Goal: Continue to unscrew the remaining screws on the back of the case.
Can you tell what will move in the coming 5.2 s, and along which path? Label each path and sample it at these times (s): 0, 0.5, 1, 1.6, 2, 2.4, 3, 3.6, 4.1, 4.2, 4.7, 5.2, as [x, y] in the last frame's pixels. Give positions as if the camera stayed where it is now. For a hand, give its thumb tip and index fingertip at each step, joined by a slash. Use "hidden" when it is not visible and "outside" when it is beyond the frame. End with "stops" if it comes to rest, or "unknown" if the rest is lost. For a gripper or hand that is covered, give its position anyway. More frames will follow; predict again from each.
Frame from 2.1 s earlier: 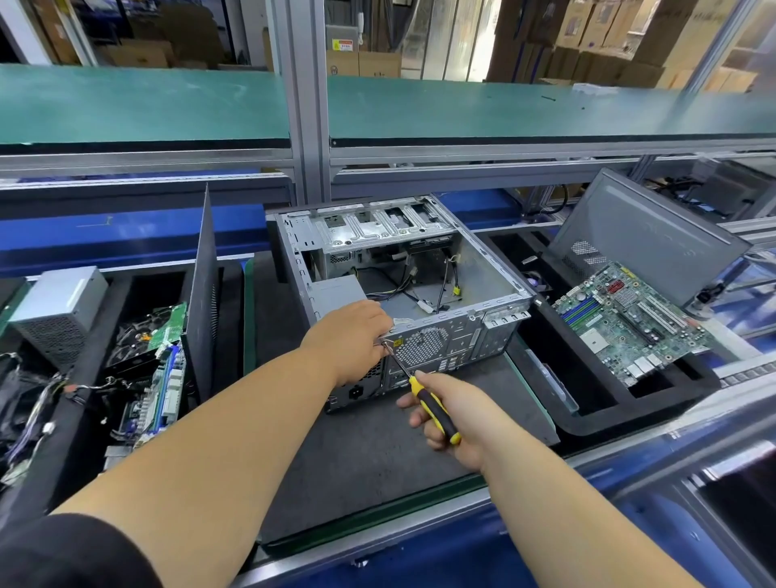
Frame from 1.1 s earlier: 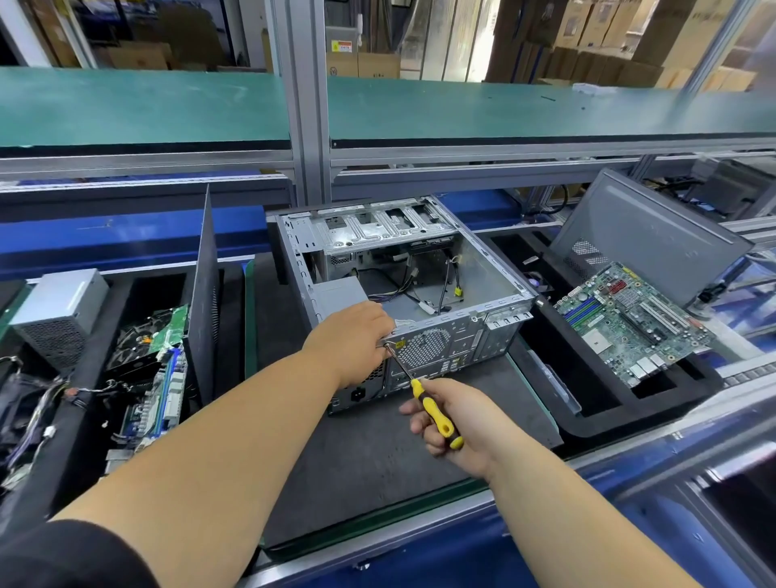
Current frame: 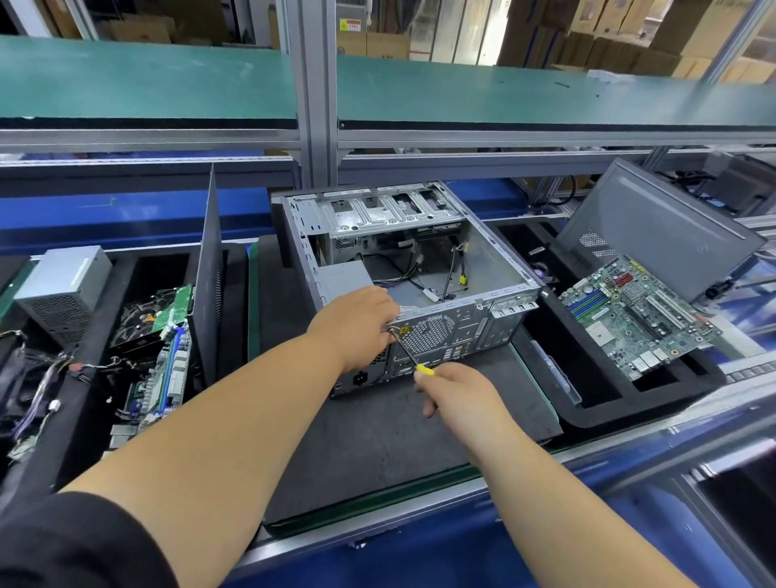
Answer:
yellow and black screwdriver: [423, 370] [421, 385] [422, 372] [421, 382] [417, 378] [422, 372] [422, 386] [419, 380] [418, 380] [415, 369] [418, 371] [421, 380]
left hand: [395, 331]/[386, 325] [396, 331]/[390, 325] [396, 331]/[391, 323] [396, 331]/[392, 321] [394, 330]/[390, 323] [394, 330]/[391, 322] [395, 331]/[391, 322] [394, 331]/[388, 324] [395, 330]/[389, 324] [394, 331]/[390, 323] [395, 331]/[392, 320] [379, 314]/[392, 284]
right hand: [421, 368]/[424, 392] [420, 369]/[407, 397] [413, 367]/[428, 390] [410, 368]/[404, 391] [407, 368]/[410, 396] [408, 373]/[423, 395] [413, 370]/[416, 396] [414, 365]/[416, 396] [415, 365]/[414, 393] [414, 368]/[415, 397] [412, 367]/[424, 375] [420, 368]/[402, 392]

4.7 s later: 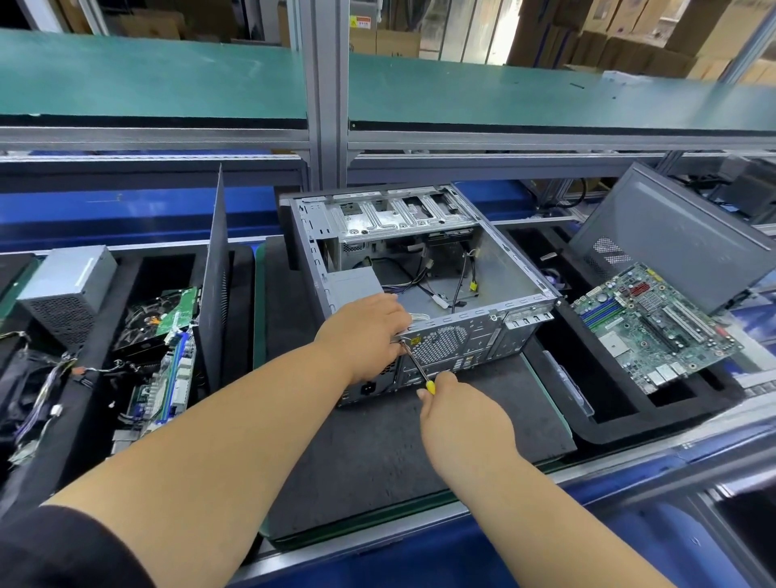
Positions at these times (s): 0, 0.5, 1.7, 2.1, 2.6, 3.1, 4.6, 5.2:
yellow and black screwdriver: [429, 386] [433, 396] [431, 397] [429, 399] [428, 399] [431, 392] [433, 404] [429, 397]
left hand: [406, 342]/[403, 330] [390, 326]/[404, 295] [405, 337]/[410, 343] [405, 339]/[409, 344] [403, 339]/[411, 343] [404, 341]/[413, 343] [403, 345]/[415, 344] [404, 337]/[412, 342]
right hand: [423, 381]/[435, 389] [432, 382]/[413, 408] [418, 386]/[411, 400] [433, 390]/[410, 411] [423, 389]/[412, 409] [416, 396]/[442, 400] [415, 385]/[422, 402] [413, 390]/[419, 406]

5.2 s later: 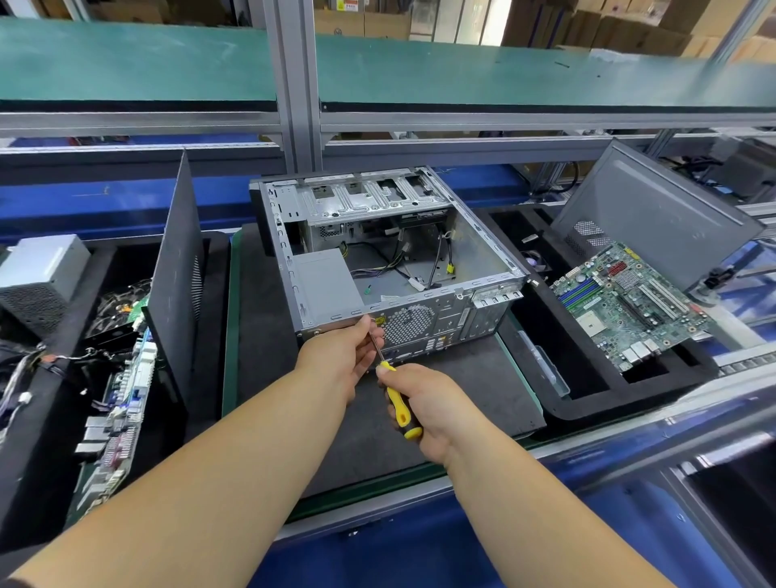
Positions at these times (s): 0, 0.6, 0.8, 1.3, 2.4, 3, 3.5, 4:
yellow and black screwdriver: [389, 375] [389, 374] [393, 377] [422, 365] [610, 329] [591, 324] [518, 320] [419, 346]
left hand: [368, 317]/[375, 322] [366, 319]/[375, 323] [366, 321]/[376, 326] [388, 306]/[397, 310] [538, 325]/[550, 339] [521, 318]/[537, 324] [448, 320]/[466, 322] [353, 325]/[369, 324]
right hand: [374, 368]/[380, 383] [368, 373]/[380, 383] [374, 375]/[389, 387] [420, 362]/[411, 378] [582, 330]/[587, 331] [574, 339]/[567, 340] [507, 338]/[504, 339] [412, 361]/[417, 363]

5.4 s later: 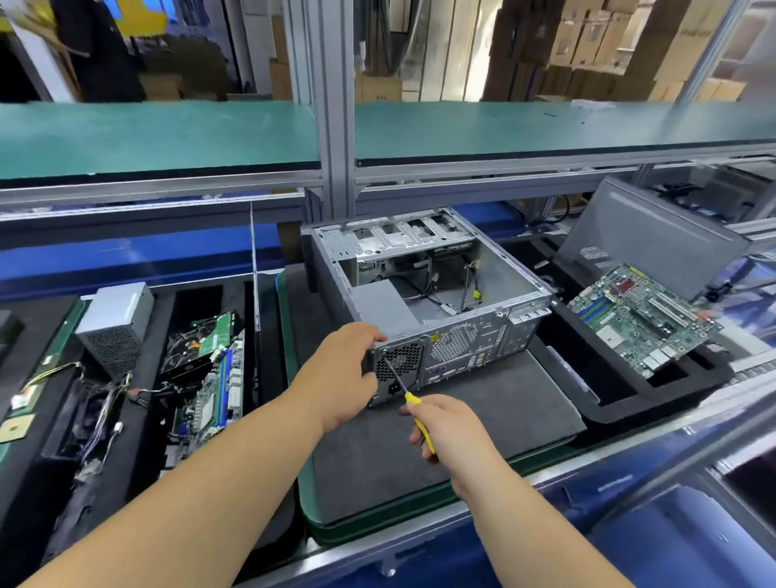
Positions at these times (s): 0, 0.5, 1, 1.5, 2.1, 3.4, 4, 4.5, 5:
yellow and black screwdriver: [411, 400] [416, 390] [421, 386] [414, 391] [411, 390] [411, 395] [404, 382] stops
left hand: [369, 370]/[387, 332] [382, 356]/[390, 329] [388, 351]/[389, 334] [385, 346]/[386, 338] [373, 365]/[374, 354] [378, 359]/[378, 349] stops
right hand: [410, 400]/[400, 407] [416, 391]/[406, 397] [421, 385]/[409, 395] [417, 388]/[400, 394] [415, 391]/[400, 395] [414, 387]/[393, 398] [410, 382]/[399, 397] [406, 378]/[410, 399] [405, 379]/[411, 396]

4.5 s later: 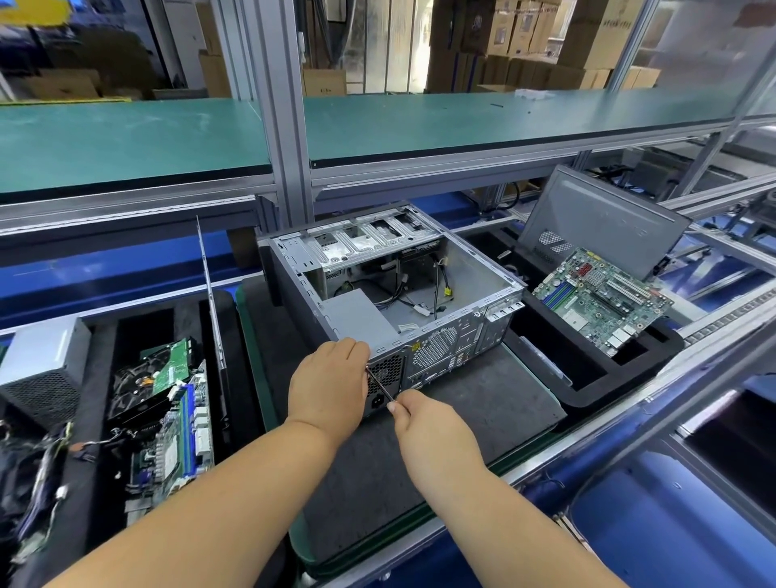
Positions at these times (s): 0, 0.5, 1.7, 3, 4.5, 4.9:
right hand: [394, 396]/[400, 417] [393, 397]/[401, 415] [394, 402]/[390, 424] [389, 411]/[400, 405] [408, 450]/[408, 421] [392, 410]/[403, 429]

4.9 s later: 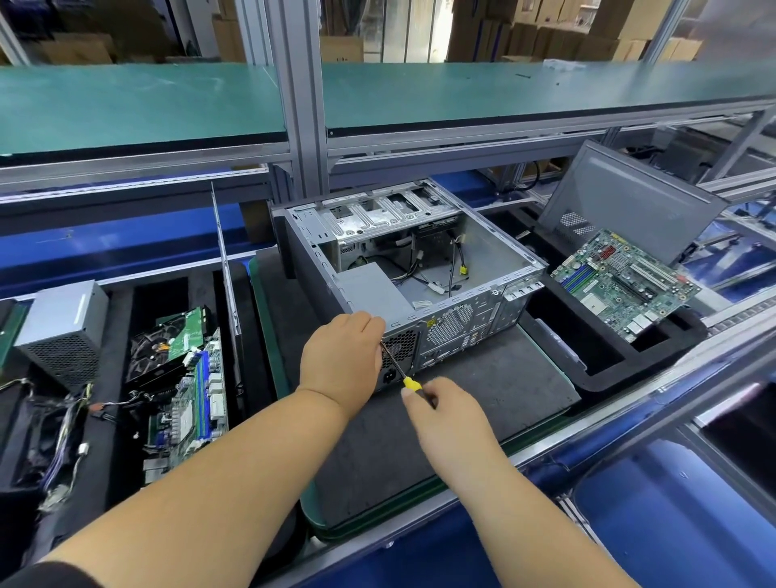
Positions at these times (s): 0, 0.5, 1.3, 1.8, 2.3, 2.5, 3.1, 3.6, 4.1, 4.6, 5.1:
right hand: [406, 385]/[416, 404] [414, 384]/[393, 405] [412, 379]/[425, 383] [425, 381]/[408, 412] [418, 386]/[399, 405] [417, 385]/[400, 406] [413, 386]/[426, 385] [427, 383]/[415, 402] [417, 388]/[404, 407] [413, 384]/[427, 386] [408, 388]/[423, 391]

